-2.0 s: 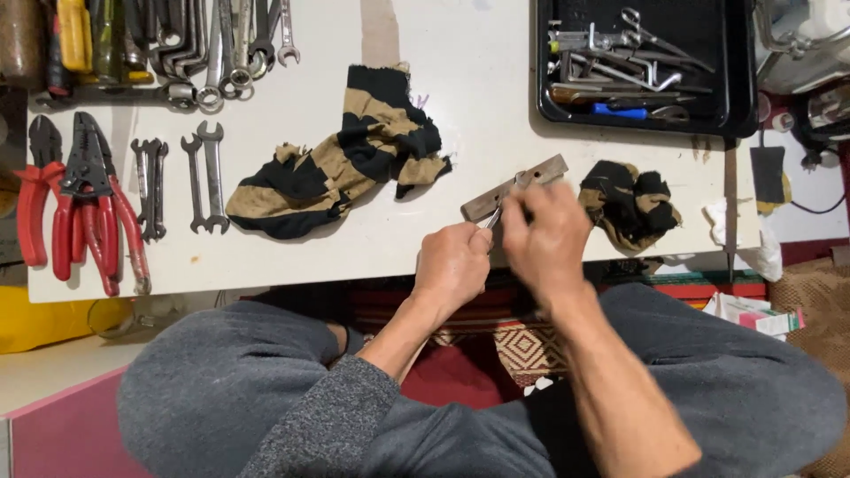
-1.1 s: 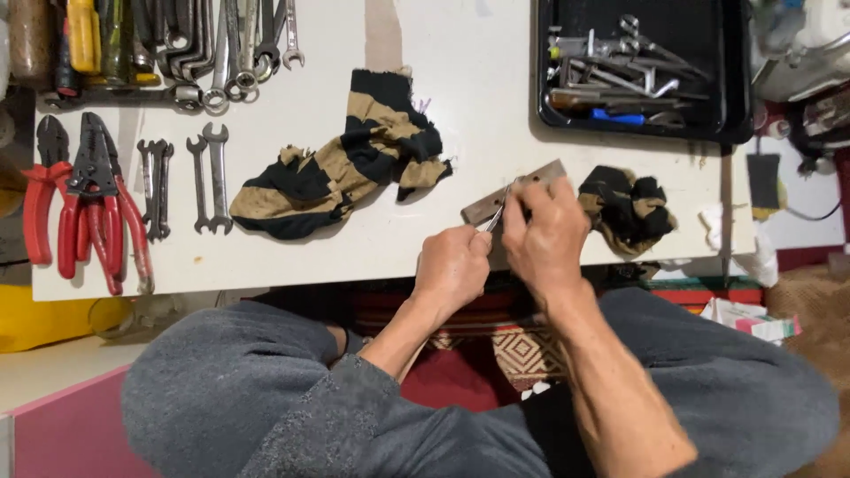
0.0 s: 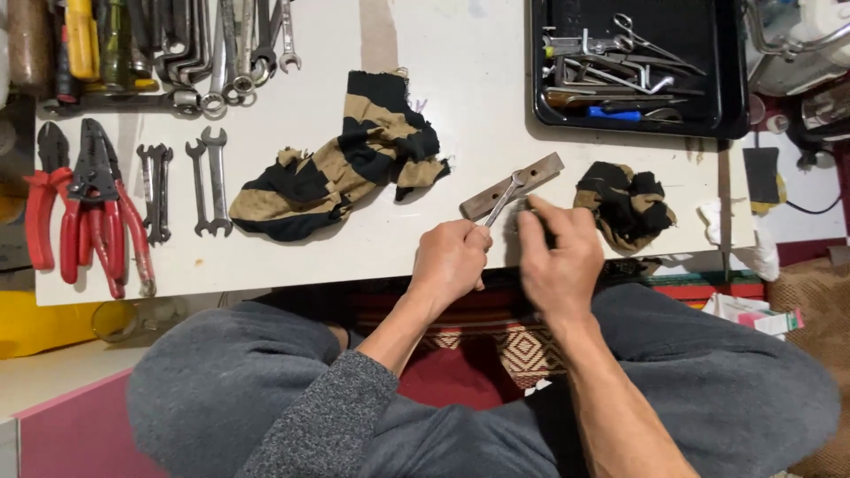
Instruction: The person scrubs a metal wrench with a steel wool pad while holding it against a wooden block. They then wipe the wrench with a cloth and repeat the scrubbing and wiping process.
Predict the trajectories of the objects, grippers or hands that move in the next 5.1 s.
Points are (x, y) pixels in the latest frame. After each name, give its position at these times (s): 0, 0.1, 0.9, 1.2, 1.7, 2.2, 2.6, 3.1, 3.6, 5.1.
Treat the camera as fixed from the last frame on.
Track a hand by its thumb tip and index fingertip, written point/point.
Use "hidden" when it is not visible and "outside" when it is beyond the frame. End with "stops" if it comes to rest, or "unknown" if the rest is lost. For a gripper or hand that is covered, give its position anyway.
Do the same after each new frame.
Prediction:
steel wool pad: (538, 223) (512, 224) (510, 222) (511, 220) (525, 211) (528, 208) (526, 209) (517, 211) (507, 216) (545, 185)
right hand: (522, 216)/(528, 199) (502, 218)/(506, 202) (499, 215)/(501, 207) (500, 215)/(502, 207) (508, 196)/(512, 200) (511, 194)/(513, 196) (509, 195)/(511, 198) (506, 199)/(508, 198) (497, 209)/(497, 210) (529, 173)/(536, 166)

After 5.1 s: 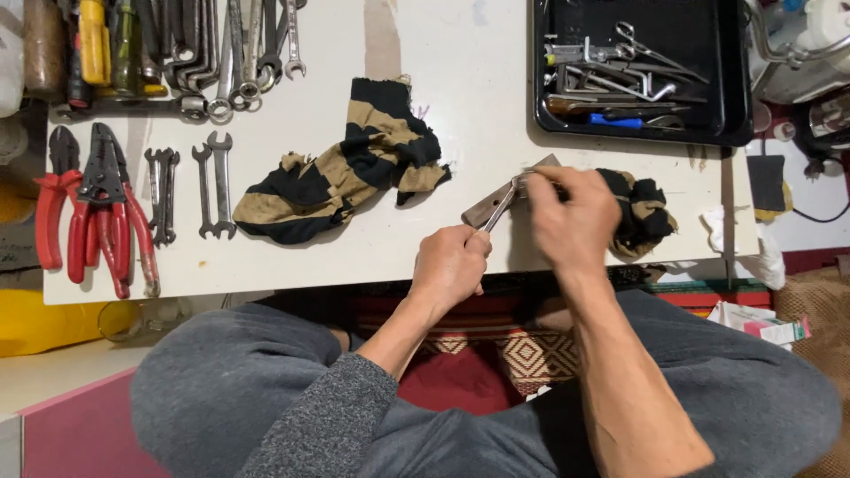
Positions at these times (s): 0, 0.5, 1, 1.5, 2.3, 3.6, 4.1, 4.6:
small silver open-end wrench: (495, 215) (499, 213) (504, 210) (497, 200) (503, 204) (546, 188) (560, 196) (539, 190)
steel wool pad: (545, 190) (555, 227) (558, 224) (521, 241) (682, 187) hidden hidden hidden
small crumpled black and tan cloth: (637, 212) (637, 212) (637, 212) (637, 212) (637, 212) (684, 138) (634, 150) (680, 142)
left hand: (483, 241)/(490, 257) (485, 241)/(493, 250) (486, 233)/(490, 241) (479, 225)/(489, 237) (493, 227)/(503, 243) (515, 220)/(533, 235) (524, 228)/(542, 234) (502, 220)/(520, 235)
right hand: (529, 179)/(536, 172) (556, 224)/(566, 210) (558, 224)/(568, 208) (515, 238)/(515, 234) (710, 171)/(718, 164) (715, 116)/(710, 103) (639, 139)/(653, 121) (700, 145)/(704, 92)

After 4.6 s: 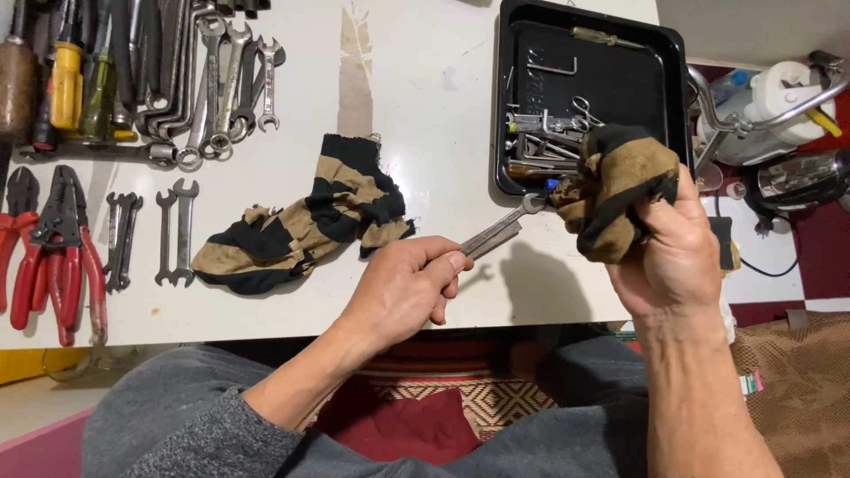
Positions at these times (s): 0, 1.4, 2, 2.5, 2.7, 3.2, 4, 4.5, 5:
small silver open-end wrench: (491, 231) (466, 249) (469, 226) (466, 224) (468, 223) (457, 214) (462, 250) (413, 182) (398, 174)
small crumpled black and tan cloth: (616, 190) (515, 235) (569, 194) (596, 189) (605, 189) (595, 230) (549, 238) (443, 251) (418, 247)
flat wooden block with holes: (487, 242) (487, 242) (487, 242) (487, 242) (487, 242) (487, 242) (470, 247) (458, 186) (443, 171)
left hand: (457, 259)/(475, 274) (442, 254)/(454, 274) (430, 242)/(446, 260) (432, 242)/(444, 260) (432, 241)/(446, 258) (431, 242)/(445, 249) (445, 279)/(438, 260) (431, 237)/(409, 217) (421, 232)/(405, 212)
right hand: (633, 193)/(633, 145) (516, 241)/(509, 205) (586, 177)/(577, 152) (622, 170)/(608, 148) (632, 170)/(615, 149) (598, 222)/(595, 191) (556, 252)/(564, 228) (457, 260)/(445, 243) (420, 263)/(420, 240)

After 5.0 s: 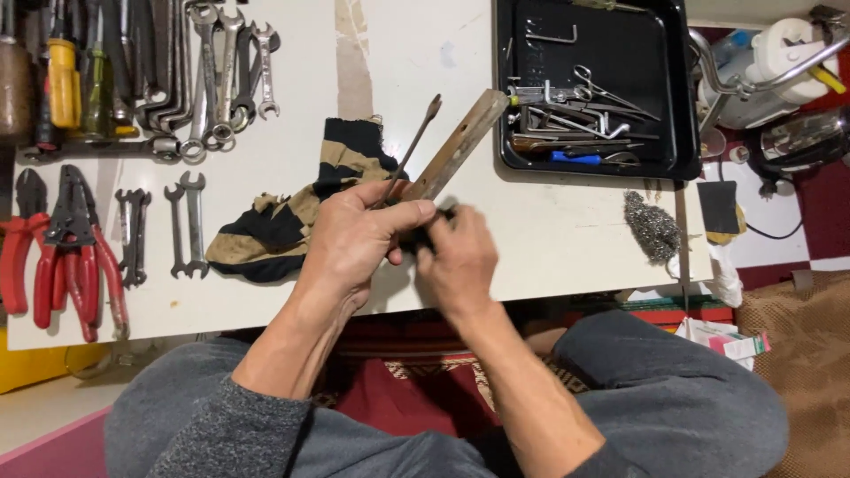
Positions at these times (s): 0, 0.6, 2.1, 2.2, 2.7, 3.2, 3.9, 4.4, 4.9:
small silver open-end wrench: (408, 155) (419, 162) (438, 232) (435, 233) (441, 234) (452, 232) stops
steel wool pad: (652, 227) (652, 227) (652, 227) (652, 227) (652, 227) (652, 227) (645, 208) (678, 205) (494, 247)
small crumpled black and tan cloth: (425, 231) (450, 223) (539, 213) (571, 205) (584, 205) (577, 231) (586, 241) stops
flat wooden block with holes: (456, 150) (461, 155) (453, 219) (449, 219) (456, 220) (464, 218) (452, 220) stops
left hand: (433, 213)/(415, 194) (436, 218)/(414, 198) (425, 254)/(419, 237) (421, 254)/(414, 237) (426, 250)/(421, 229) (453, 249)/(439, 243) (445, 252)/(462, 266) (448, 257)/(463, 265) (438, 259)/(453, 268)
right hand: (428, 246)/(428, 223) (454, 238)/(453, 214) (549, 223)/(551, 202) (572, 212)/(581, 188) (588, 211)/(602, 191) (579, 248)/(598, 205) (641, 230)/(667, 212) (670, 229)/(700, 215) (477, 264)/(504, 247)

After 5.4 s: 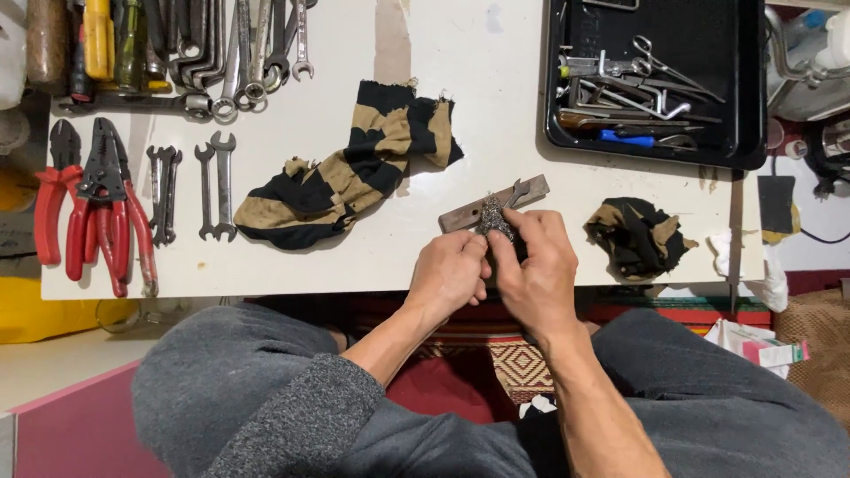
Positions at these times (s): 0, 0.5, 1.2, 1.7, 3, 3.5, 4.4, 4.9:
steel wool pad: (497, 223) (494, 224) (520, 223) (517, 222) (507, 228) (506, 227) (512, 232) (537, 208)
right hand: (492, 234)/(501, 211) (489, 232)/(497, 223) (537, 204)/(527, 190) (496, 232)/(530, 196) (490, 228)/(503, 217) (492, 222)/(498, 223) (498, 223)/(509, 230) (521, 195)/(521, 202)

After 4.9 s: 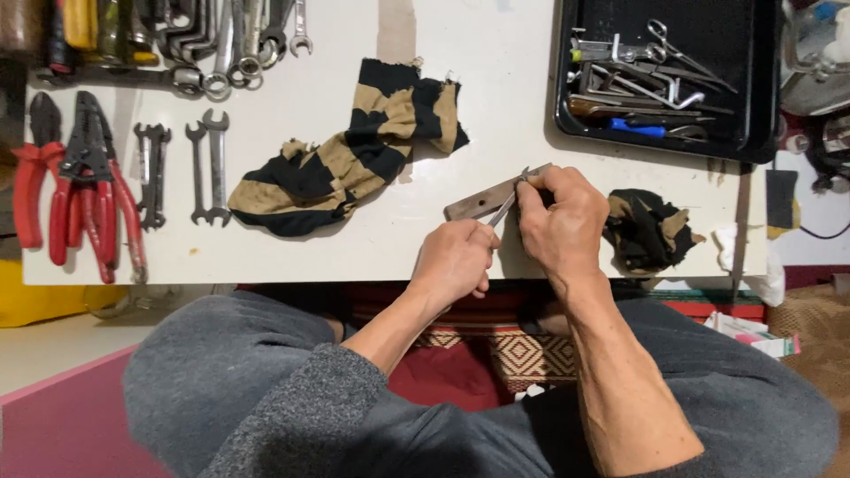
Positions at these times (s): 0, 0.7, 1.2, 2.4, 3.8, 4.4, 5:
steel wool pad: (543, 198) (530, 207) (542, 202) (545, 195) (534, 218) (527, 227) (543, 205)
right hand: (526, 184)/(526, 190) (510, 198)/(517, 206) (517, 195)/(522, 194) (527, 188)/(528, 189) (509, 215)/(517, 210) (509, 219)/(511, 217) (519, 203)/(523, 203)

